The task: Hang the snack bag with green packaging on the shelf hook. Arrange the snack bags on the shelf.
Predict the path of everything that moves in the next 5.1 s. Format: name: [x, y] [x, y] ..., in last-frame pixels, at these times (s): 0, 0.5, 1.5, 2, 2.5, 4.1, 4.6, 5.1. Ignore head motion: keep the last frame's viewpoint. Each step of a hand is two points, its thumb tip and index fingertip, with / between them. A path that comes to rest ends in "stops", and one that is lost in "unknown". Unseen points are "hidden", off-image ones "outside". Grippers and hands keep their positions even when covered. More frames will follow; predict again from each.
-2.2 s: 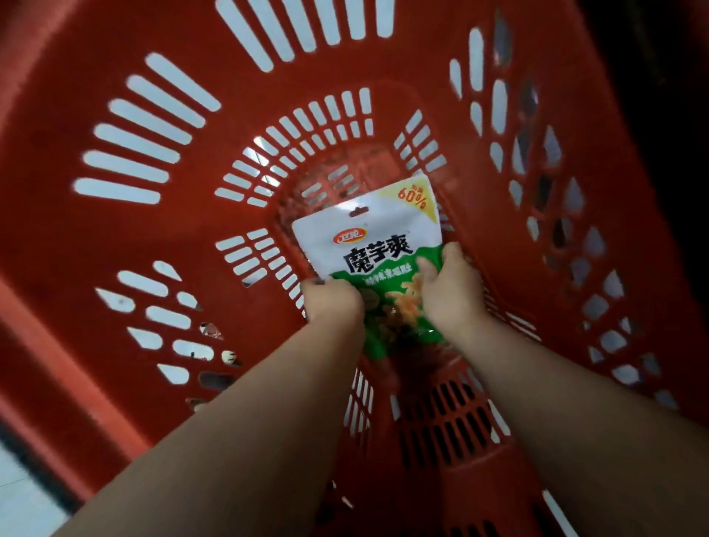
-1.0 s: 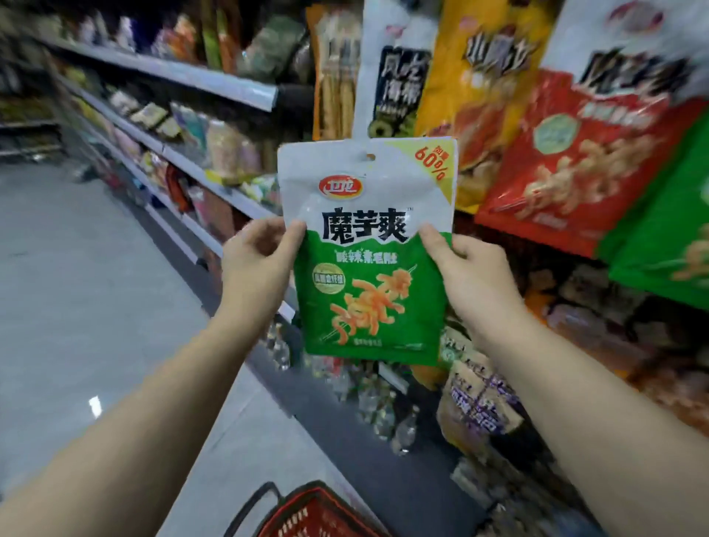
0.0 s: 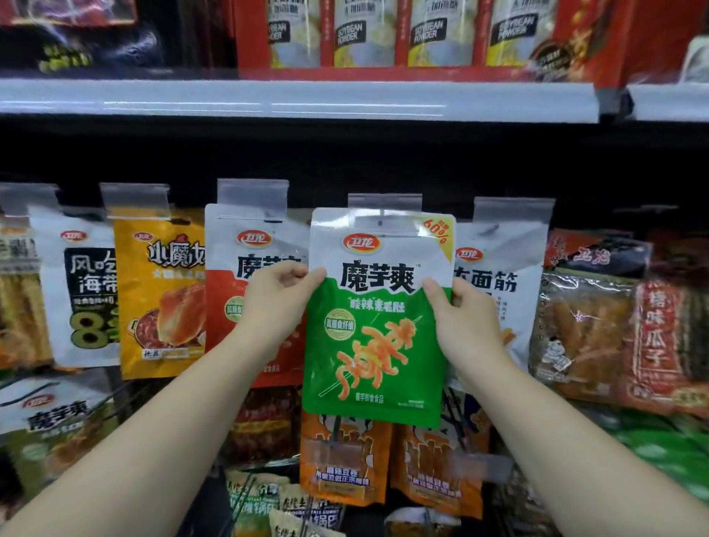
white kelp snack bag: [80, 288] [80, 288] [80, 288] [80, 288] [80, 288] [160, 276] [124, 280] [123, 279]
yellow snack bag: [161, 293] [161, 293] [161, 293] [161, 293] [161, 293] [161, 293] [161, 293] [207, 287]
left hand: [323, 265]/[321, 281] [329, 271]/[322, 289] [184, 362]/[180, 368] [4, 407]/outside outside [108, 280]/[106, 284] [100, 310]/[100, 312] [158, 278]/[173, 271]
right hand: [428, 275]/[419, 293] [420, 274]/[427, 302] [366, 339]/[383, 313] [194, 417]/[218, 403] [96, 367]/[126, 352] [178, 338]/[177, 321] [109, 328]/[133, 319] [217, 300]/[253, 306]

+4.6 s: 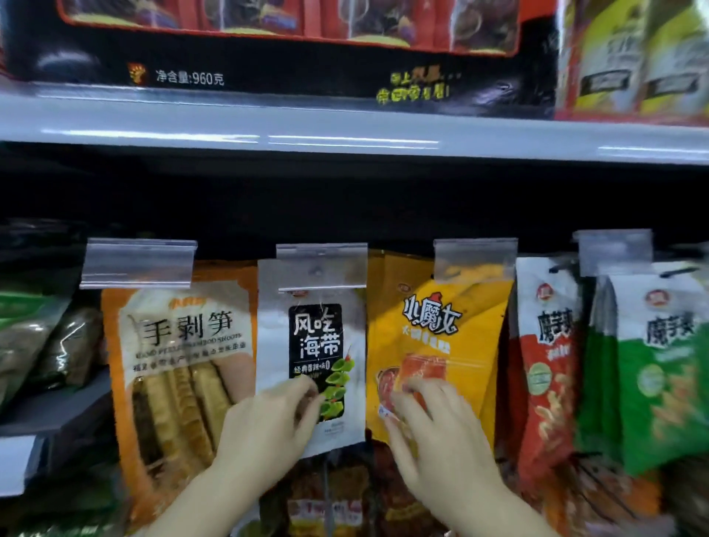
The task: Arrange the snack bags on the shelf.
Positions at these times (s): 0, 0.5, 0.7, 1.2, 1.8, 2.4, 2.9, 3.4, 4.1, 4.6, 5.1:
green and white konjac snack bag: [662, 365] [662, 365] [662, 365] [662, 365] [662, 365] [662, 365] [662, 365] [662, 365] [662, 365] [662, 365] [644, 353]
yellow snack bag: [434, 345] [425, 350] [413, 348] [409, 336] [419, 342] [409, 348] stops
red and white konjac snack bag: [546, 365] [546, 365] [546, 365] [546, 365] [546, 365] [550, 355] [509, 342] [497, 334] [512, 336] stops
left hand: [326, 399]/[316, 401] [376, 346]/[374, 334] [368, 327]/[365, 328] [366, 355]/[354, 356] [378, 373]/[365, 390] [526, 333]/[511, 311] [501, 322]/[469, 297] [464, 371]/[441, 367] [484, 397]/[458, 386] [513, 439]/[516, 447] [601, 364]/[554, 340]
right hand: [387, 424]/[392, 406] [457, 366]/[478, 367] [457, 335]/[466, 345] [437, 353]/[457, 357] [459, 399]/[471, 399] [595, 351]/[615, 312] [532, 328]/[545, 295] [528, 371]/[543, 358] [549, 394]/[560, 404] [644, 420]/[634, 412] outside

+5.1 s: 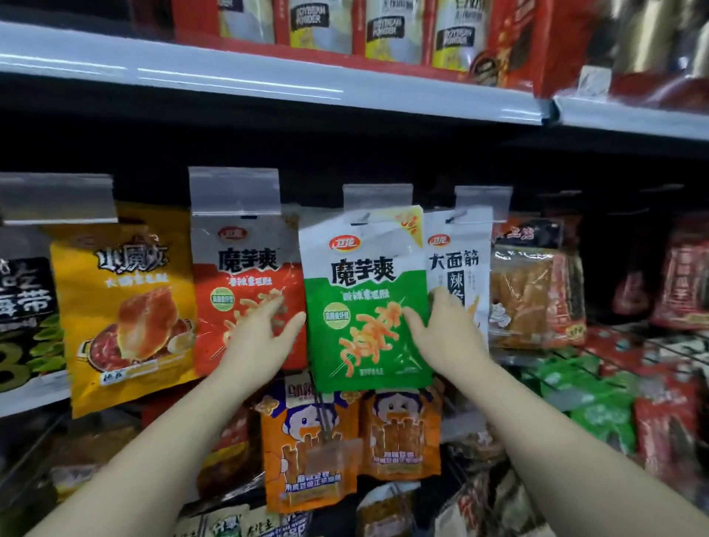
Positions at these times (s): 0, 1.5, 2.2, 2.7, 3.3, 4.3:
green and white konjac snack bag: [367, 300] [339, 286] [337, 278] [342, 285] stops
white spicy gluten strip bag: [460, 277] [460, 277] [460, 277] [460, 277] [429, 272] [422, 270]
left hand: [305, 311]/[286, 291] [295, 234]/[290, 250] [302, 330]/[293, 334] [370, 346]/[360, 339] [392, 274]/[382, 285] [376, 322]/[369, 328]
right hand: [406, 303]/[428, 299] [380, 248]/[384, 255] [364, 324]/[376, 326] [411, 346]/[427, 360] [448, 285]/[450, 283] [450, 344]/[448, 329]

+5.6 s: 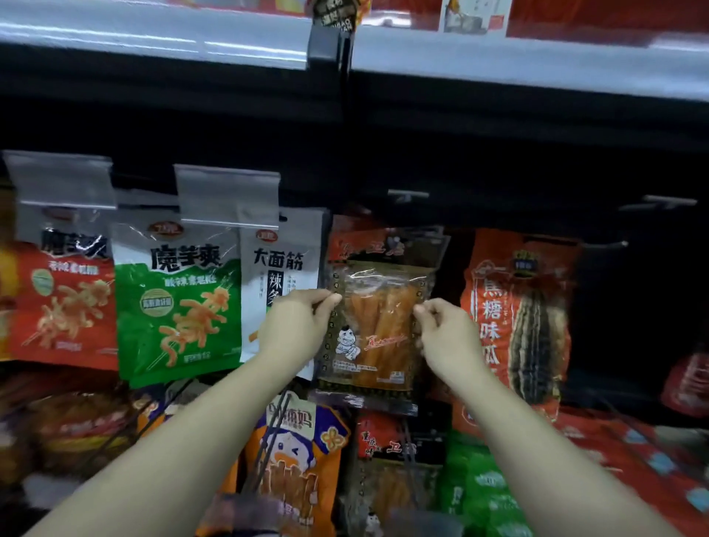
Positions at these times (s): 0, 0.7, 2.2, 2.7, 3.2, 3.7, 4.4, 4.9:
clear brown spicy strip bag: [377, 319] [386, 317] [17, 430] hidden hidden hidden hidden hidden
left hand: [337, 292]/[334, 293] [340, 375]/[335, 379] outside outside outside outside outside outside
right hand: [418, 301]/[411, 318] [423, 370]/[420, 368] outside outside outside outside outside outside

